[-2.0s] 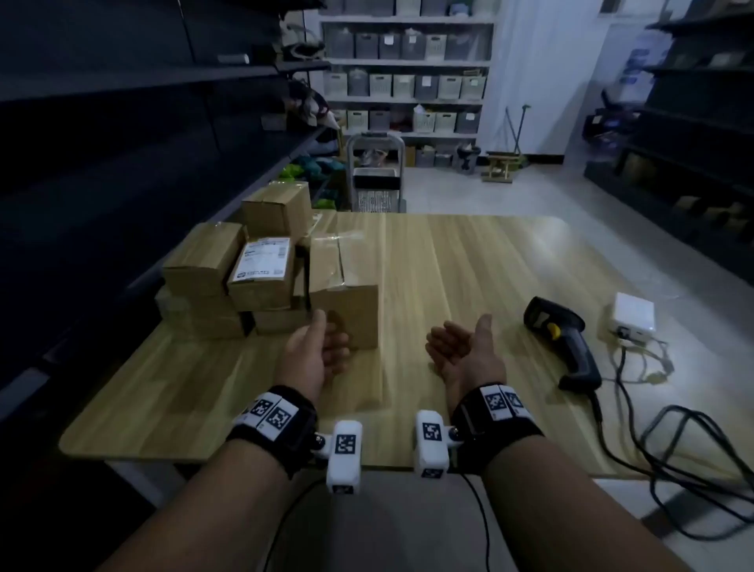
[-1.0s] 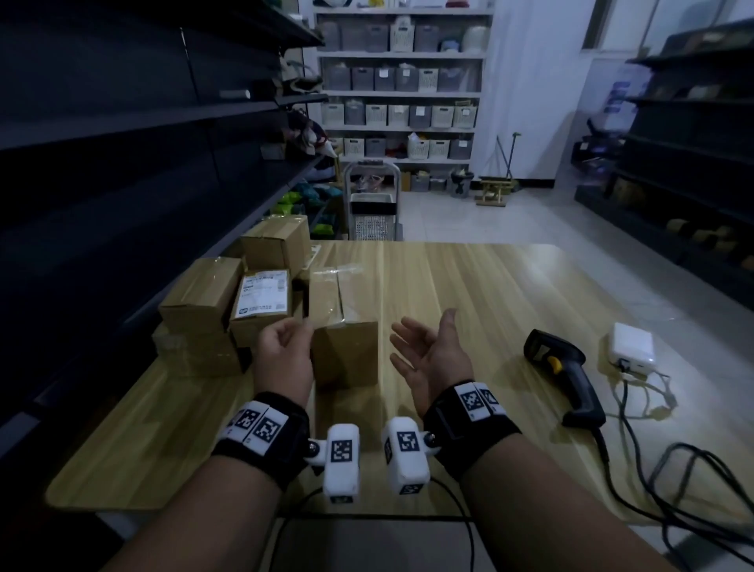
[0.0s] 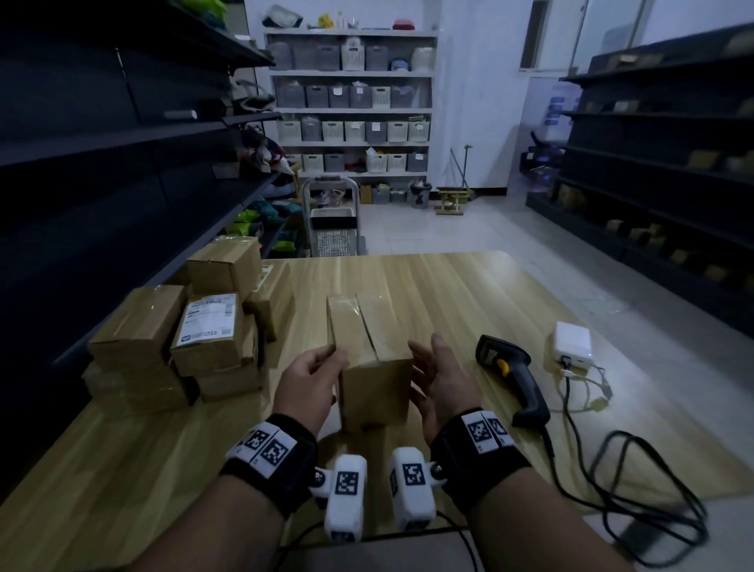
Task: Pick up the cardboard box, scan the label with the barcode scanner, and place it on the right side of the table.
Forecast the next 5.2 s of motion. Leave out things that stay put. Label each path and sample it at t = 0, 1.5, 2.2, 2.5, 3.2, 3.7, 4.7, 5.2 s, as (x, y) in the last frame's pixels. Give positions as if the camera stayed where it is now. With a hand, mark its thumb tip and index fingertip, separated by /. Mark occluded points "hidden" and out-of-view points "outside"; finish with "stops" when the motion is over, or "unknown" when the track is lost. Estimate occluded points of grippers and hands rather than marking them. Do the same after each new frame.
large cardboard box with label: (370, 360) (380, 366) (388, 371) (390, 370) (385, 369) (362, 345) (350, 343) (349, 342)
black barcode scanner: (515, 374) (515, 374) (493, 354) (509, 357) (464, 343) (449, 337) (458, 339) (447, 341)
left hand: (340, 347)/(340, 344) (365, 374)/(366, 360) (354, 369)/(348, 361) (358, 368)/(356, 364) (359, 369)/(365, 366) (352, 385)/(327, 355) (347, 387)/(315, 349) (346, 390)/(315, 350)
right hand: (433, 335)/(406, 347) (425, 361)/(424, 379) (488, 322)/(501, 338) (500, 369)/(523, 379) (441, 341)/(440, 344) (429, 332)/(430, 327) (430, 339)/(428, 336) (420, 338)/(417, 336)

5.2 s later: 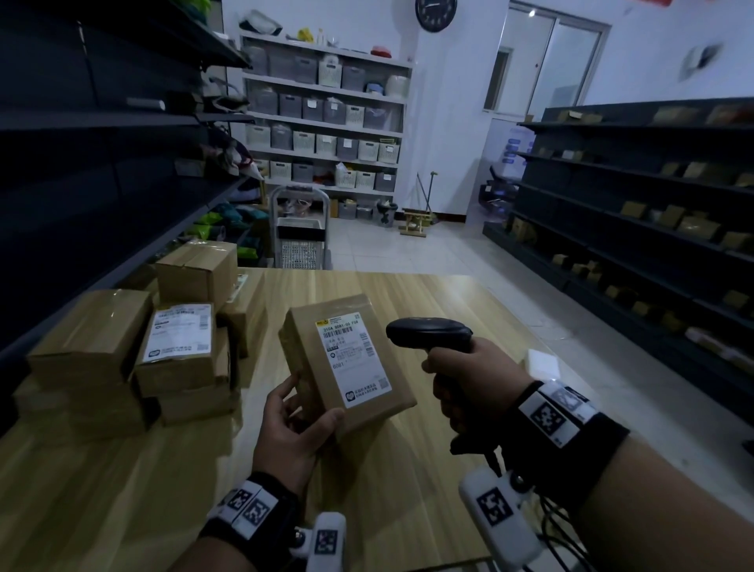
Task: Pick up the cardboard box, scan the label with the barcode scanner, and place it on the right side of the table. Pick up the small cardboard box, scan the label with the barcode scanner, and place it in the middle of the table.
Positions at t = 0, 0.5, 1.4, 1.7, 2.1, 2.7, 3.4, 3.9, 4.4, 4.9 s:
large cardboard box with label: (348, 366) (348, 365) (351, 366) (383, 364) (447, 356) (443, 348) stops
black barcode scanner: (448, 368) (444, 368) (469, 399) (483, 412) (528, 406) (517, 409) (433, 406) (315, 372) (284, 369) (295, 369)
small flat cardboard box with label: (178, 347) (178, 347) (178, 347) (178, 347) (178, 347) (178, 347) (178, 347) (184, 331) (199, 337) (215, 334)
left hand: (342, 418)/(301, 371) (344, 417)/(304, 371) (346, 406)/(302, 373) (372, 392)/(338, 367) (438, 358)/(414, 355) (438, 371)/(404, 357) (307, 345)/(288, 338) (216, 354)/(180, 337) (207, 347)/(200, 361) (228, 374)/(193, 348)
right hand: (424, 365)/(419, 362) (421, 368)/(415, 364) (454, 368)/(432, 372) (473, 379)/(446, 377) (529, 384)/(507, 372) (512, 384)/(494, 386) (428, 380)/(414, 383) (299, 349)/(284, 354) (267, 345)/(256, 348) (279, 348)/(272, 351)

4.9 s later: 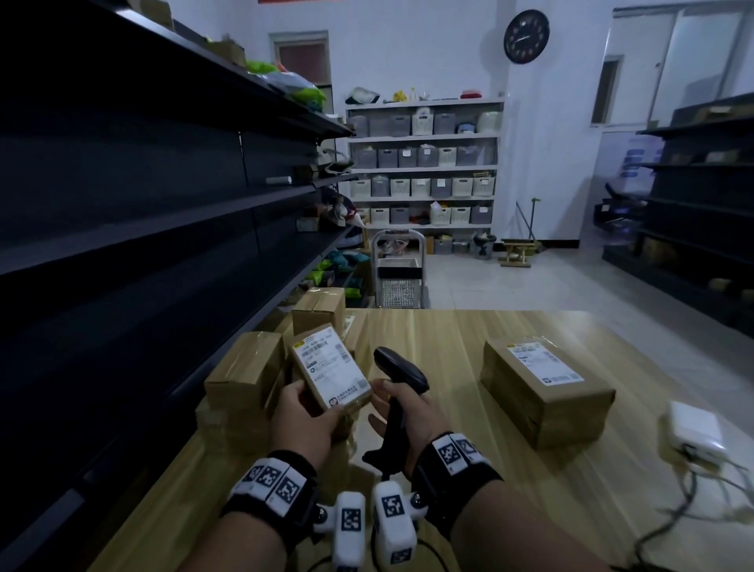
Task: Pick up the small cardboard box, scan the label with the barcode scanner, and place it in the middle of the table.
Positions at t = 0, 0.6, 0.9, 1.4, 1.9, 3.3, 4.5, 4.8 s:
black barcode scanner: (396, 407) (496, 425) (495, 416) (497, 423) (490, 421) stops
small flat cardboard box with label: (329, 370) (418, 386) (417, 387) (412, 382) (419, 383) (412, 378) stops
left hand: (339, 407)/(312, 382) (421, 428)/(390, 395) (422, 434)/(404, 400) (416, 420)/(402, 399) (415, 423)/(397, 389) (411, 408)/(389, 377) (411, 403)/(382, 369) (411, 401)/(380, 370)
right hand: (381, 386)/(376, 388) (482, 398)/(465, 402) (487, 390)/(472, 397) (484, 398)/(480, 412) (473, 399)/(474, 414) (474, 398)/(478, 420) (469, 401)/(476, 423) (471, 394)/(468, 408)

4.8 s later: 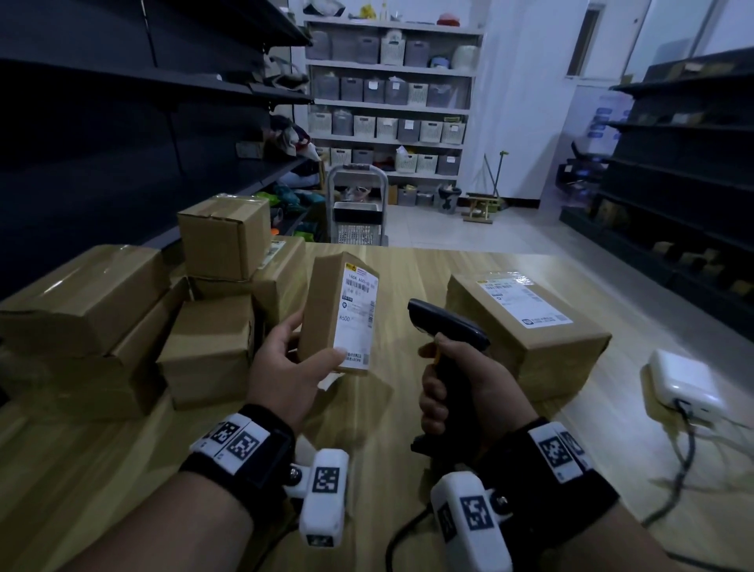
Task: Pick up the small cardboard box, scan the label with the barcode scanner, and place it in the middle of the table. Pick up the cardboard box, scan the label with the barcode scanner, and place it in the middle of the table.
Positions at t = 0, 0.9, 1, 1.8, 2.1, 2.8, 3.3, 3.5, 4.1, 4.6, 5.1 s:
black barcode scanner: (450, 375) (453, 376) (454, 376) (502, 353) (477, 360) (463, 364) (465, 364) (466, 363) (469, 360) (462, 360) (467, 355)
small flat cardboard box with label: (342, 314) (342, 314) (342, 314) (409, 335) (427, 323) stops
small taped cardboard box: (225, 237) (225, 237) (225, 237) (225, 237) (225, 237) (225, 237) (240, 223) (236, 222) (362, 280) (376, 314) (363, 334)
left hand: (346, 348)/(309, 307) (343, 349)/(311, 314) (343, 349)/(311, 313) (390, 334)/(387, 341) (407, 331)/(412, 348) (276, 214)/(208, 175) (253, 237)/(211, 225) (253, 237)/(214, 228) (310, 295)/(309, 298) (342, 324)/(330, 320) (364, 342)/(353, 350)
right hand: (432, 338)/(425, 358) (429, 351)/(442, 374) (429, 349)/(437, 371) (486, 323)/(478, 336) (460, 330)/(458, 351) (441, 336)/(438, 351) (449, 333)/(442, 350) (447, 332)/(443, 350) (455, 332)/(422, 325) (451, 328)/(415, 320) (453, 322)/(416, 331)

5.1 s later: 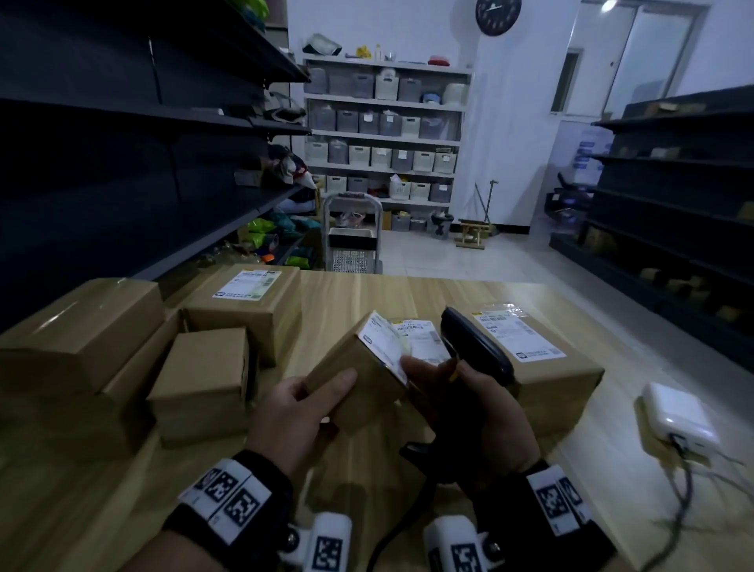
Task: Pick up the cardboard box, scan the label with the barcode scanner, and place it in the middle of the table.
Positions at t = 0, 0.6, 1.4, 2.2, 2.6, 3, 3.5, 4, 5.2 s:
black barcode scanner: (463, 392) (459, 393) (452, 405) (446, 409) (448, 408) (448, 408) (458, 401) (499, 393) (471, 400)
small taped cardboard box: (359, 370) (369, 354) (353, 348) (349, 348) (349, 348) (350, 348) (356, 343) (427, 319) (370, 340)
medium cardboard box with label: (244, 307) (244, 307) (244, 307) (244, 307) (244, 307) (244, 307) (244, 307) (244, 307) (268, 296)
left hand: (360, 379)/(349, 384) (361, 386)/(319, 355) (344, 380)/(306, 348) (346, 381)/(308, 343) (340, 381)/(306, 343) (341, 382)/(307, 344) (343, 372)/(309, 344) (405, 297)/(377, 315) (287, 306)/(243, 292)
right hand: (449, 359)/(412, 365) (439, 369)/(427, 378) (427, 395)/(443, 414) (421, 396)/(418, 409) (422, 397)/(428, 408) (422, 394)/(437, 420) (433, 377)/(421, 393) (481, 360)/(478, 384) (456, 375)/(441, 395)

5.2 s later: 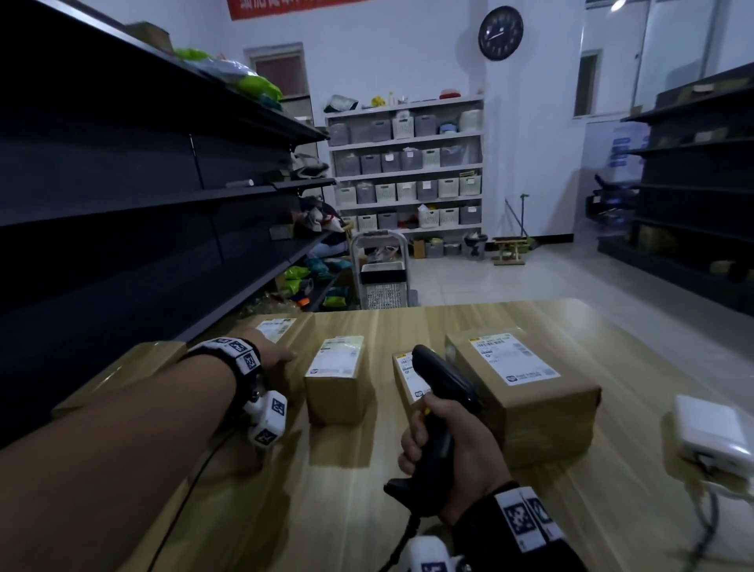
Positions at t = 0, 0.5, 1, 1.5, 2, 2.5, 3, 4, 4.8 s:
black barcode scanner: (438, 427) (441, 424) (458, 421) (452, 421) (448, 417) (454, 413) (423, 424) (419, 430) (415, 431)
medium cardboard box with label: (280, 342) (279, 311) (352, 335) (354, 360) (342, 367) (339, 374) (344, 376) (340, 375) (330, 376)
left hand: (296, 350)/(260, 340) (295, 308)/(227, 303) (352, 385)/(297, 337) (332, 393)/(306, 363) (317, 409)/(298, 364) (315, 422)/(284, 362) (335, 420)/(294, 354) (325, 401)/(281, 357) (323, 405)/(277, 355)
right hand: (415, 404)/(417, 424) (419, 402)/(421, 423) (446, 385)/(415, 374) (436, 390)/(409, 370) (438, 386)/(401, 375) (437, 400)/(415, 388) (396, 409)/(407, 421) (390, 429)/(399, 432) (387, 433)/(403, 437)

